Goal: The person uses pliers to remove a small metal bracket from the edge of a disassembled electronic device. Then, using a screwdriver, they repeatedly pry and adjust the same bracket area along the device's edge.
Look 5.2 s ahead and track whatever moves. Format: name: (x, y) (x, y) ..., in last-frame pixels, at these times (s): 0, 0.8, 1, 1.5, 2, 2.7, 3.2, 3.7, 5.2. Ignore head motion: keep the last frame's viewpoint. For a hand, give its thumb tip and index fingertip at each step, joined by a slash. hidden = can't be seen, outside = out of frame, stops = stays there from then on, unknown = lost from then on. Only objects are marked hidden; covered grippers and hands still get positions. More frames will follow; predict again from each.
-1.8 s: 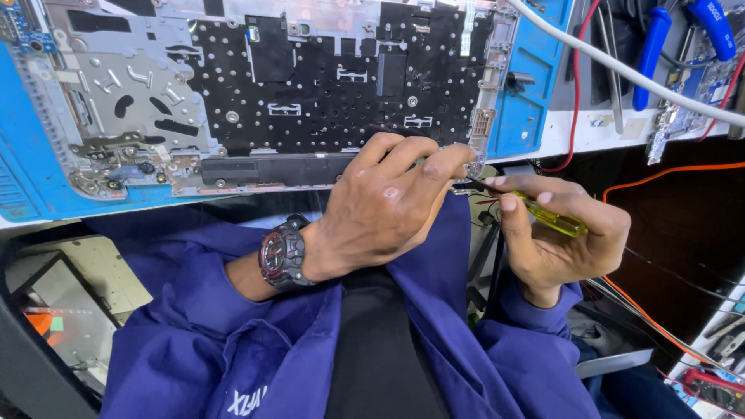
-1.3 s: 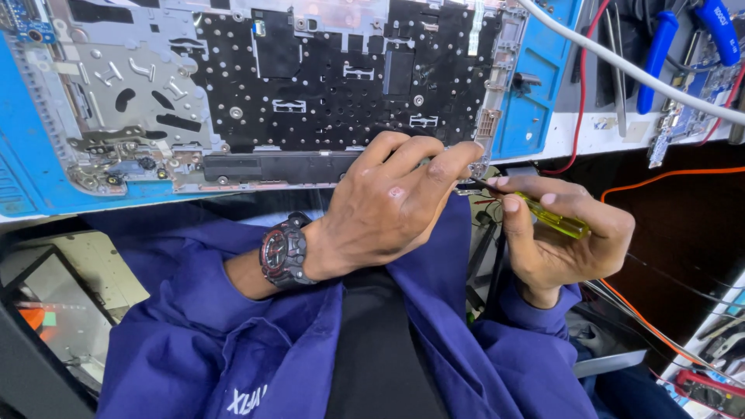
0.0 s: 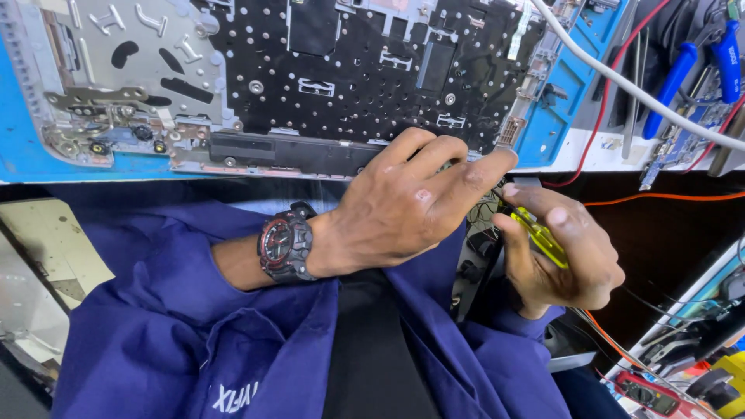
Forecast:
yellow-handled screwdriver: (531, 228) (543, 218) (540, 216) (540, 224) (544, 218) (544, 223) (545, 219) (542, 228) (534, 221)
left hand: (476, 163)/(509, 154) (471, 161)/(511, 154) (476, 166)/(514, 152) (471, 167)/(511, 151) (486, 181)/(517, 161) (487, 177)/(514, 163) (482, 174)/(514, 166) stops
right hand: (500, 217)/(561, 221) (531, 216)/(584, 232) (535, 226)/(579, 229) (551, 235)/(576, 238) (546, 225)/(591, 226) (531, 227)/(579, 227) (534, 215)/(597, 232) (528, 219)/(591, 236) (526, 251)/(556, 228)

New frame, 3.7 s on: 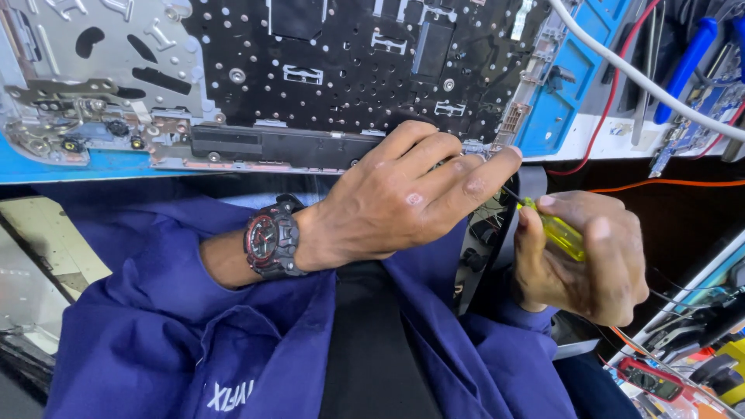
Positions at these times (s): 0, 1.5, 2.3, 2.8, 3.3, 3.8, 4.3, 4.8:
left hand: (482, 163)/(516, 155) (483, 163)/(517, 147) (488, 168)/(510, 146) (483, 167)/(495, 161) (474, 163)/(495, 159) (480, 162)/(501, 159) (472, 159)/(506, 150) (485, 165)/(508, 150)
right hand: (532, 213)/(601, 231) (530, 247)/(562, 222) (543, 235)/(584, 218) (561, 237)/(574, 212) (557, 245)/(564, 217) (548, 258)/(561, 227) (535, 221)/(597, 226) (549, 219)/(595, 220)

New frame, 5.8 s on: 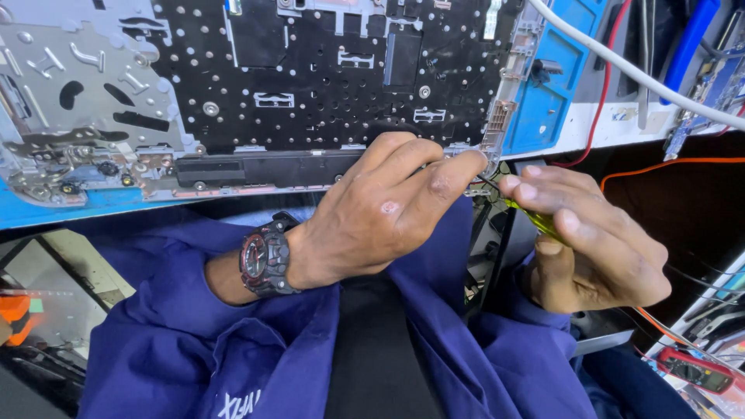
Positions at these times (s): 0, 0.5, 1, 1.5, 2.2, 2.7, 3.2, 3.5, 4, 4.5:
yellow-handled screwdriver: (533, 216) (538, 216) (617, 190) (599, 175) (594, 180) (627, 234) (583, 203) (559, 205) (522, 208) (527, 218)
left hand: (456, 169)/(480, 156) (457, 171)/(475, 164) (471, 174)/(479, 162) (468, 177)/(473, 164) (471, 169)/(482, 161) (457, 165)/(481, 159) (463, 167)/(486, 152) (461, 163)/(485, 151) (459, 161)/(479, 155) (449, 163)/(469, 161)
right hand: (555, 249)/(566, 218) (515, 231)/(565, 220) (663, 196)/(681, 193) (622, 171)/(648, 177) (576, 167)/(609, 172) (626, 249)/(704, 232) (575, 206)/(634, 211) (541, 205)/(596, 208) (528, 256)/(557, 215) (507, 227)/(564, 214)

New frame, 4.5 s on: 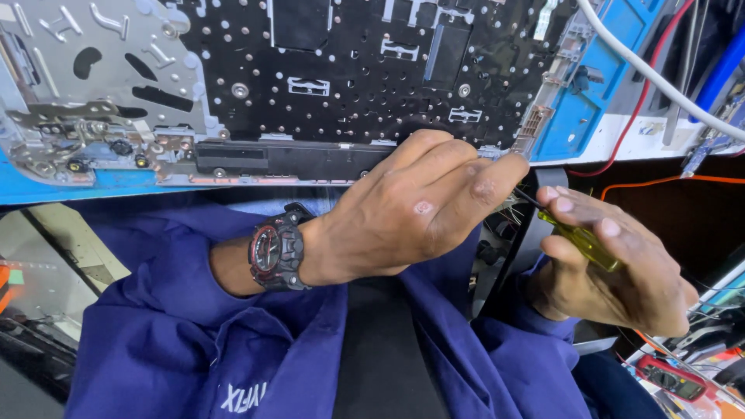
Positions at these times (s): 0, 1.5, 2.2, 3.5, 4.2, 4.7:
yellow-handled screwdriver: (565, 229) (609, 177) (606, 184) (568, 230) (561, 235) (576, 242)
right hand: (542, 238)/(605, 228) (637, 170)/(655, 172) (636, 178)/(647, 178) (541, 248)/(608, 229) (549, 256)/(580, 222) (578, 267)/(634, 242)

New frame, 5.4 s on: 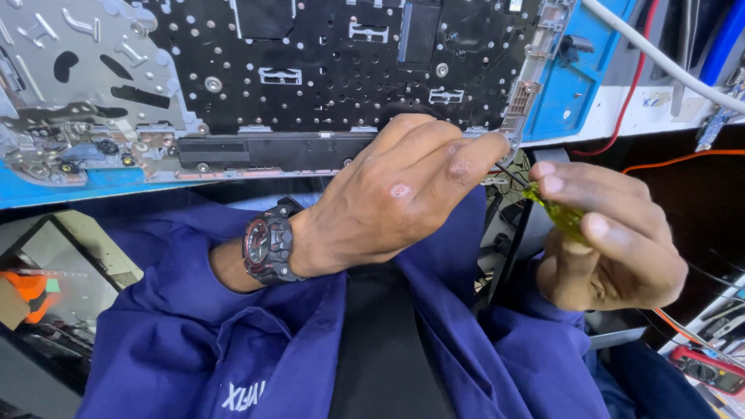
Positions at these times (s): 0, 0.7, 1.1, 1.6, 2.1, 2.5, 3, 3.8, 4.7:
yellow-handled screwdriver: (552, 207) (594, 198) (612, 147) (620, 158) (630, 184) (671, 208) (672, 210) (668, 209) (643, 217)
left hand: (478, 154)/(504, 147) (479, 155)/(503, 149) (482, 149)/(498, 154) (485, 151)/(504, 153) (472, 175)/(516, 164) (477, 52)/(508, 35) (463, 37)/(478, 47) (488, 165)/(486, 164) (471, 175)/(474, 157)
right hand: (583, 242)/(598, 221) (599, 205)/(674, 217) (632, 146)/(688, 131) (642, 161)/(700, 148) (660, 182)/(728, 173) (676, 198)/outside (673, 201)/outside (665, 199)/outside (654, 207)/(742, 207)

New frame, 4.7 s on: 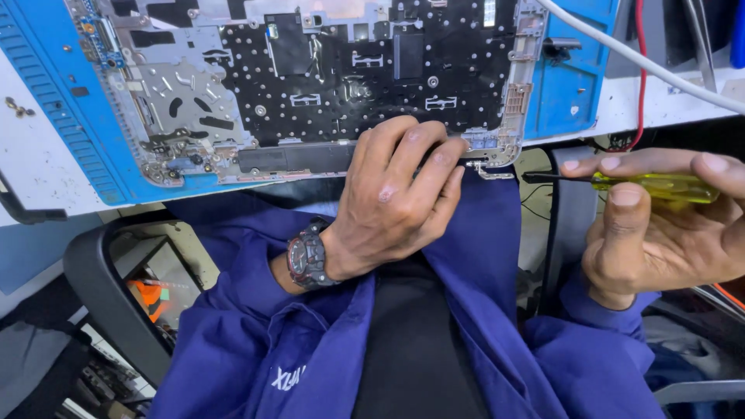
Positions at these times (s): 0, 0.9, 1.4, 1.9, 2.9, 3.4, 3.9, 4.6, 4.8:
yellow-handled screwdriver: (620, 184) (586, 186) (510, 185) (469, 165) (476, 175) (472, 182) (477, 183) (456, 180) (452, 175)
left hand: (457, 160)/(458, 144) (442, 149)/(449, 149) (436, 153)/(437, 146) (415, 141)/(424, 148) (412, 141)/(422, 150) (407, 143)/(419, 151) (402, 134)/(414, 152) (405, 123)/(418, 142) (400, 124)/(418, 143)
right hand: (634, 175)/(707, 160) (594, 185)/(654, 178) (513, 179)/(564, 185) (470, 160)/(500, 158) (483, 168)/(498, 166) (474, 181)/(490, 175) (483, 206)/(499, 179) (453, 195)/(472, 180) (471, 206)/(472, 157)

